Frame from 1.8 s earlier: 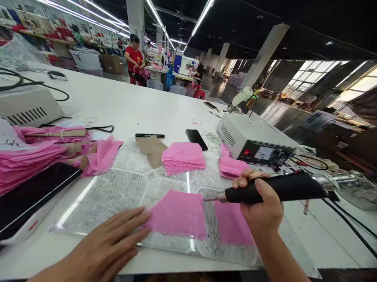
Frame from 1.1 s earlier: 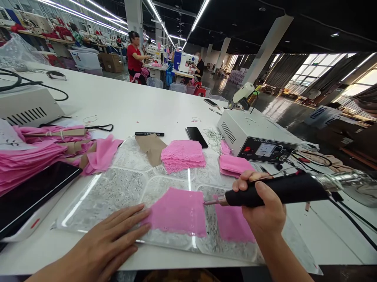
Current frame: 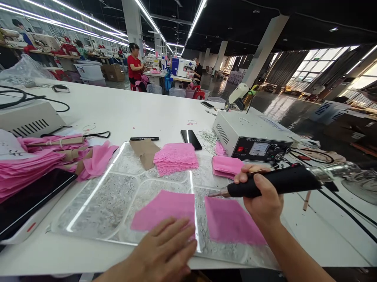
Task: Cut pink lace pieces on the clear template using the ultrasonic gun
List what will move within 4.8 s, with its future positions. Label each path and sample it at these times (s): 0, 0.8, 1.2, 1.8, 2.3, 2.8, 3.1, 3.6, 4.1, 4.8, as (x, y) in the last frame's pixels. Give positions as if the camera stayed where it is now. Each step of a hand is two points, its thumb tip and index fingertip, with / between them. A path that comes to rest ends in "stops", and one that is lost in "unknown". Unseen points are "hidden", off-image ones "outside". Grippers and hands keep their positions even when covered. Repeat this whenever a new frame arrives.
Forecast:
black ultrasonic gun: (280, 181) (281, 183) (278, 181) (327, 187) (332, 196) (333, 196) (331, 195) (317, 192) (306, 192) (292, 193)
left hand: (184, 259)/(196, 244) (215, 245)/(220, 217) (216, 244)/(221, 217) (214, 238)/(220, 216) (213, 234)/(221, 216) (213, 236)/(220, 216) (214, 236)/(221, 216) (213, 240)/(220, 219) (214, 243)/(220, 219) (217, 249)/(221, 231)
right hand: (255, 175)/(253, 175) (255, 176)/(252, 175) (252, 176)/(250, 175) (293, 178)/(289, 177) (300, 185)/(297, 184) (300, 185)/(297, 186) (298, 185)/(296, 186) (285, 182)/(282, 182) (278, 183)/(274, 182) (266, 185)/(263, 184)

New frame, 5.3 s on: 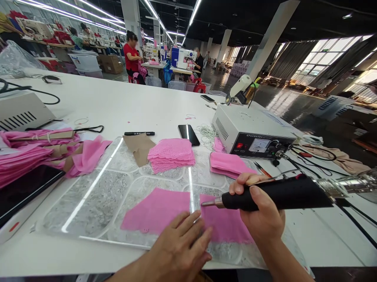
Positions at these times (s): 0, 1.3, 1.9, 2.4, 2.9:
black ultrasonic gun: (282, 194) outside (366, 225) (357, 216) outside
left hand: (211, 253)/(215, 233) (211, 250)/(217, 230) (213, 250)/(217, 230) (212, 248)/(217, 228) (209, 245)/(218, 228)
right hand: (251, 185)/(250, 185) (334, 206)/(327, 203) (327, 206)/(320, 204) (317, 199)/(313, 200) (346, 215)/(336, 212)

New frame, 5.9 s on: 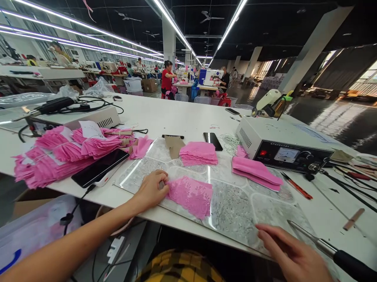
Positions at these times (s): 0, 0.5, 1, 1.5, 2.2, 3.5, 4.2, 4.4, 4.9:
pink lace piece with lining: (190, 197) (189, 197) (190, 197) (186, 186) (172, 145) hidden hidden hidden hidden
pink lace piece with lining: (191, 195) (191, 195) (192, 195) (190, 185) (175, 145) (165, 153) (161, 150) stops
pink lace piece: hidden hidden hidden hidden hidden hidden hidden (198, 148) (188, 165)
pink lace piece: hidden hidden hidden hidden hidden (195, 151) (201, 150) (201, 150) (193, 169)
left hand: (167, 186)/(167, 187) (164, 191)/(166, 190) (164, 194)/(169, 187) (168, 173)/(169, 177) (169, 137)/(171, 135) (157, 151)/(158, 152) (195, 152)/(194, 147) (198, 151)/(197, 146) (174, 163)/(179, 164)
right hand: (249, 223)/(246, 222) (213, 189)/(213, 193) (213, 185)/(215, 190) (201, 186)/(209, 195) (178, 150)/(176, 154) (204, 148)/(200, 148) unknown

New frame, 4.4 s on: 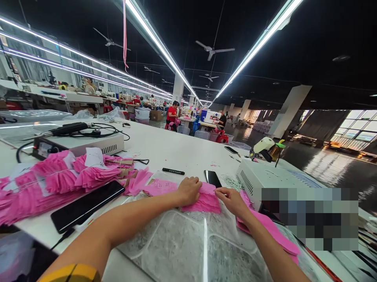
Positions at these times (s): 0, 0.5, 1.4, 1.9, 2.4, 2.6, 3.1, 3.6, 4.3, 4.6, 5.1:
pink lace piece: (203, 193) (194, 218) (185, 256) (198, 261) (201, 250) stops
pink lace piece: (204, 192) (196, 218) (186, 253) (224, 248) (262, 275) (258, 266) outside outside outside stops
left hand: (201, 193)/(199, 187) (174, 206)/(179, 208) (161, 260)/(172, 256) (192, 249)/(199, 247) (231, 262)/(229, 268) (223, 248)/(233, 257) (241, 278)/outside (213, 267)/(225, 266) (215, 233)/(220, 235) (255, 214)/(251, 210) (255, 223)/(251, 218)
right hand: (213, 191)/(215, 196) (214, 228)/(217, 238) (169, 216)/(166, 220) (245, 221)/(245, 224) (296, 265)/(293, 269) outside outside outside (277, 273)/(263, 255) (290, 251)/(278, 240) (291, 249)/(281, 243)

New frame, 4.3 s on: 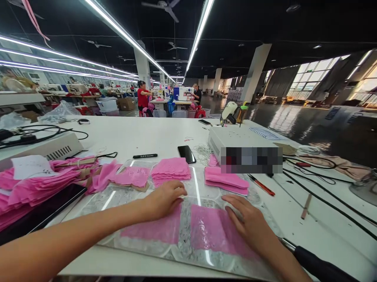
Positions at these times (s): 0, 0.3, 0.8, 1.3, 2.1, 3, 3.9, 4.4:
plain pink mesh piece: hidden hidden hidden (224, 173) (221, 226) (203, 221) (164, 220) (157, 217)
plain pink mesh piece: hidden (225, 176) (226, 176) (225, 172) (222, 224) (202, 218) (162, 219) (173, 209)
left hand: (182, 198)/(187, 198) (217, 172)/(214, 170) (219, 179)/(216, 176) (220, 174)/(215, 173) (208, 231)/(207, 237) (210, 207)/(202, 210) (154, 200)/(149, 203) (162, 178)/(166, 178)
right hand: (228, 208)/(220, 200) (237, 190)/(232, 185) (240, 188)/(234, 187) (237, 185)/(234, 176) (244, 238)/(233, 234) (204, 196)/(199, 198) (175, 222)/(179, 222) (175, 195)/(179, 196)

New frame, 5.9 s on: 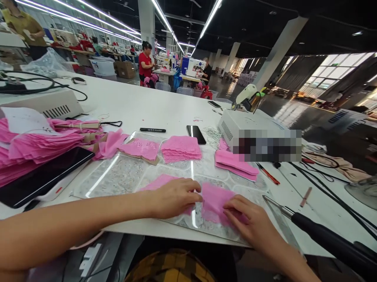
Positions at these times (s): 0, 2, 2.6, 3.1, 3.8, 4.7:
black ultrasonic gun: (339, 249) hidden outside outside outside hidden
plain pink mesh piece: (218, 202) (228, 213) stops
left hand: (192, 201)/(199, 203) (231, 220)/(249, 219) (229, 220)/(243, 218) (228, 220)/(243, 219) (230, 220)/(241, 219) (205, 209)/(216, 212)

